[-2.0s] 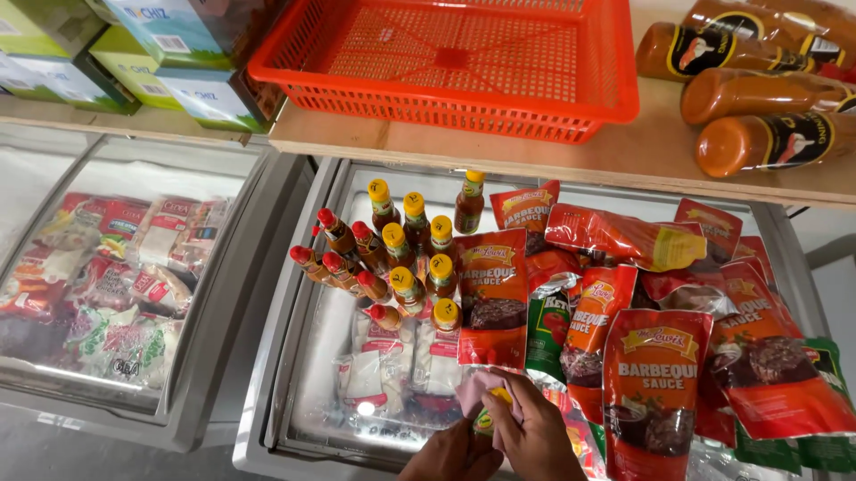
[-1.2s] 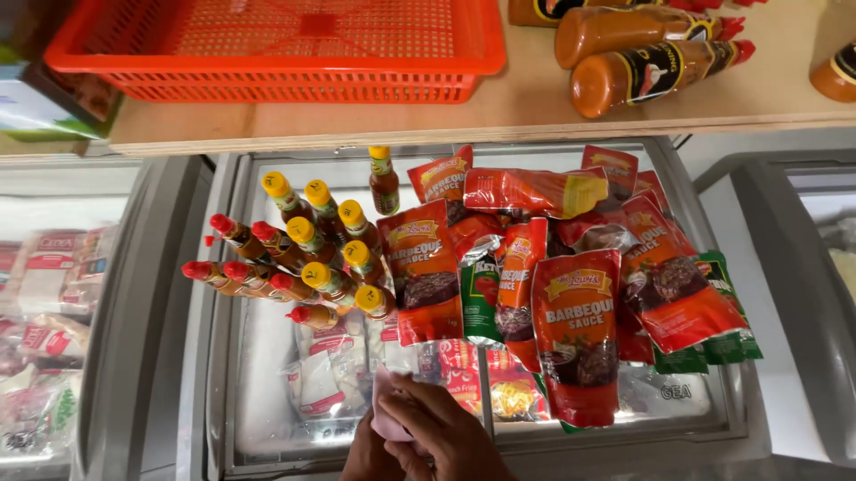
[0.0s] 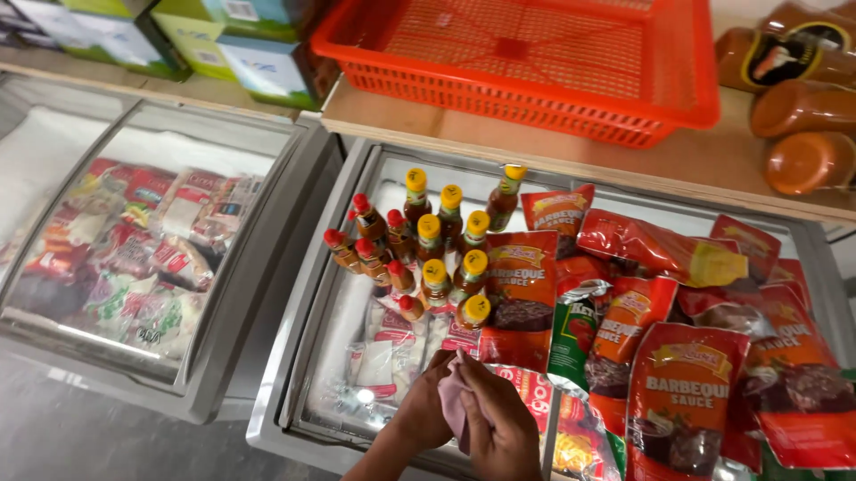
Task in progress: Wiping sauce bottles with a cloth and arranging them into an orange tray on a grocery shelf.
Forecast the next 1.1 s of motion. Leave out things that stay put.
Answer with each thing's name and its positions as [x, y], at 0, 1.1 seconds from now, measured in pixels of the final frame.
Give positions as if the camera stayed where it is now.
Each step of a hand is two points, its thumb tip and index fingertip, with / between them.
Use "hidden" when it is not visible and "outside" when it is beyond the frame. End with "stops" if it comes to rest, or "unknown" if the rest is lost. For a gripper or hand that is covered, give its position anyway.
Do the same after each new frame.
pink cloth: [453, 398] [436, 405]
right hand: [466, 390]/[465, 358] [459, 434]/[448, 395]

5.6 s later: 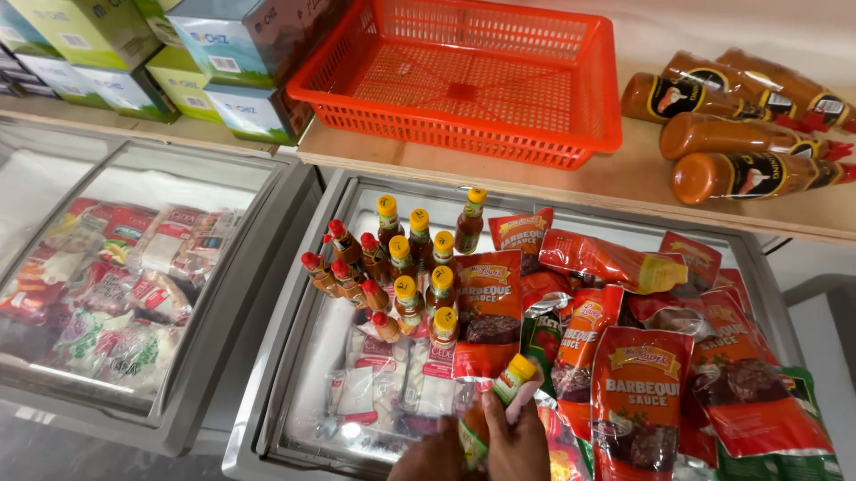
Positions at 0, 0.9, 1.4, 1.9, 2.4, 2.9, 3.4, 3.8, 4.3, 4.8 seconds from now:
yellow-capped sauce bottle: hidden [497, 367] [566, 403] [527, 387] [485, 385] [489, 376] [483, 345] [448, 320] [462, 341] [458, 351]
pink cloth: [523, 397] [525, 389] [560, 453] [561, 431] [559, 413] [498, 445] [474, 438] [505, 397] hidden hidden
right hand: [483, 401]/[482, 388] [533, 394]/[507, 350] [608, 377]/[550, 346] [585, 361]/[534, 360] [575, 395]/[564, 381] [538, 399]/[510, 389] [504, 397]/[473, 395] [493, 375]/[494, 353] [503, 382]/[482, 357] [515, 428]/[485, 395]

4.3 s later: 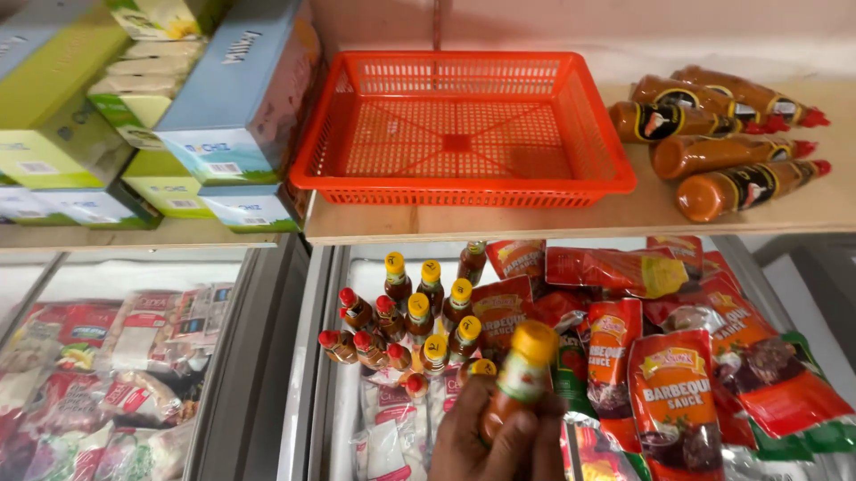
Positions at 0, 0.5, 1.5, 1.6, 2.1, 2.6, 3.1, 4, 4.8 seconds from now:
yellow-capped sauce bottle: [515, 394] [510, 405] [442, 319] [410, 299] [383, 94] [376, 72] [371, 82] [367, 73] [353, 80]
pink cloth: hidden hidden hidden hidden [474, 219] [474, 222] [484, 223] [481, 224] [557, 215]
left hand: [534, 425]/[528, 391] [511, 427]/[525, 397] [431, 342]/[451, 310] [410, 315]/[434, 283] [404, 99]/[392, 96] [398, 78]/[373, 55] [404, 122]/[337, 67] [370, 108]/[330, 70] [398, 224]/[362, 199]
right hand: [538, 408]/[509, 387] [567, 455]/[525, 426] [494, 348]/[497, 332] [482, 329]/[489, 309] [479, 208]/[490, 183] [436, 230]/[473, 207] [459, 225]/[472, 195] [464, 218]/[481, 198] [568, 211]/[556, 189]

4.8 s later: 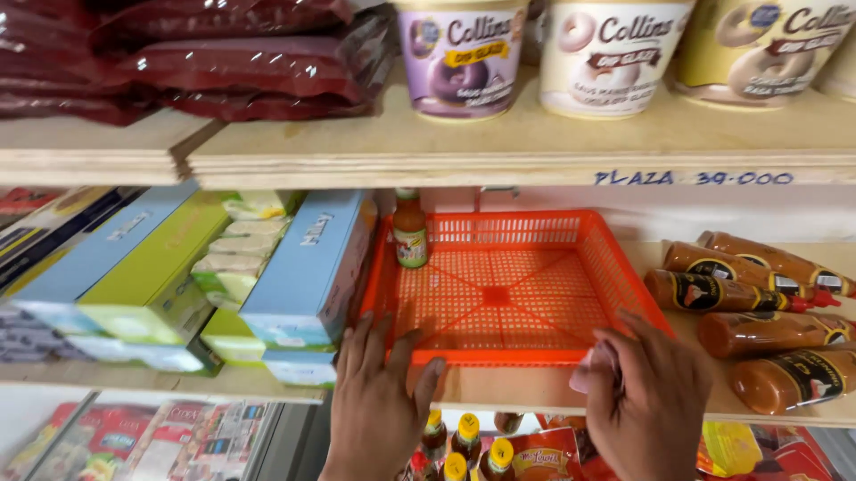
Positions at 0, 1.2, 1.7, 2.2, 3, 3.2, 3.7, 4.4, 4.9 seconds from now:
pink cloth: [595, 366] outside outside outside outside outside outside outside outside
right hand: [606, 364]/[593, 339] outside outside outside outside outside outside outside outside

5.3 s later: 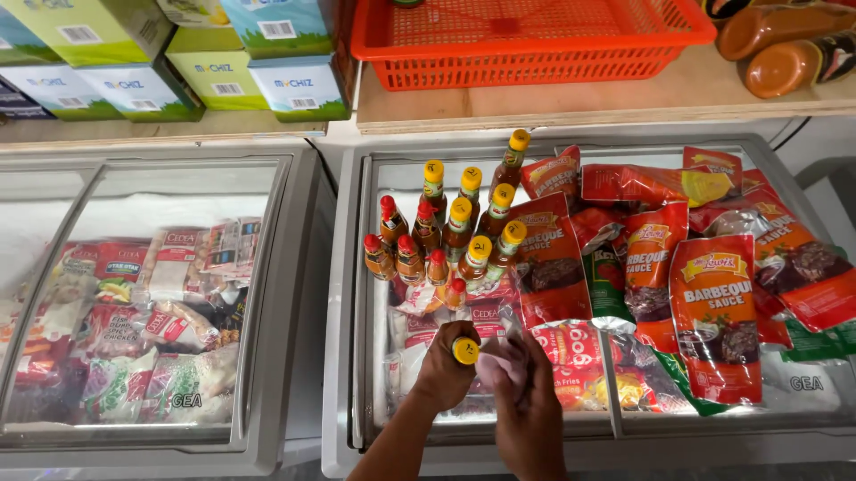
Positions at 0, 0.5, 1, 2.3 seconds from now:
yellow-capped sauce bottle: [463, 350] [460, 349] [466, 356] [537, 423]
pink cloth: [500, 363] [492, 359] [483, 375] [584, 423]
left hand: [474, 359]/[473, 336] [468, 360]/[471, 334] [469, 364]/[461, 326] outside/[562, 441]
right hand: [504, 375]/[529, 344] [494, 361]/[491, 337] [464, 372]/[466, 339] [625, 361]/[585, 319]

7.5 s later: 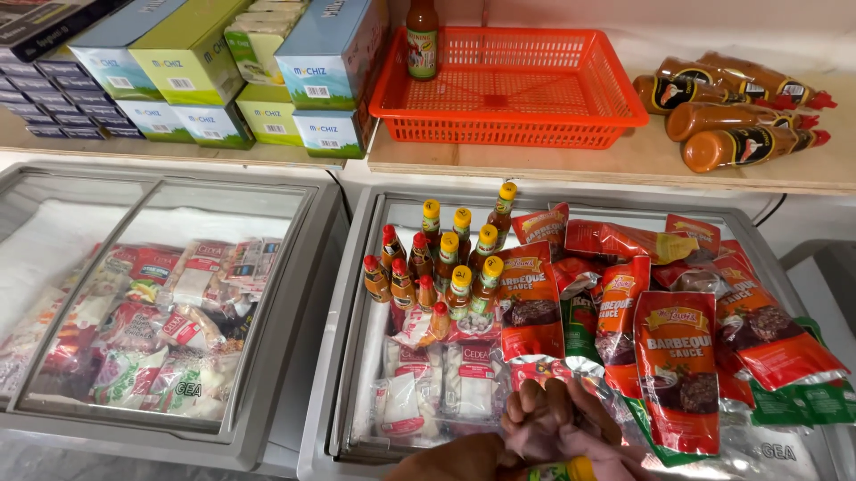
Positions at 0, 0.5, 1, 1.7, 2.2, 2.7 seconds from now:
yellow-capped sauce bottle: hidden [527, 414] [479, 390] [432, 275] [407, 192] [467, 34]
pink cloth: [546, 434] [542, 330] [572, 397] [470, 346] [433, 256] [438, 101]
right hand: [560, 401]/[548, 423] [575, 362]/[546, 352] [560, 438]/[555, 424] [434, 346]/[446, 311] [406, 249]/[428, 199] [429, 86]/[461, 56]

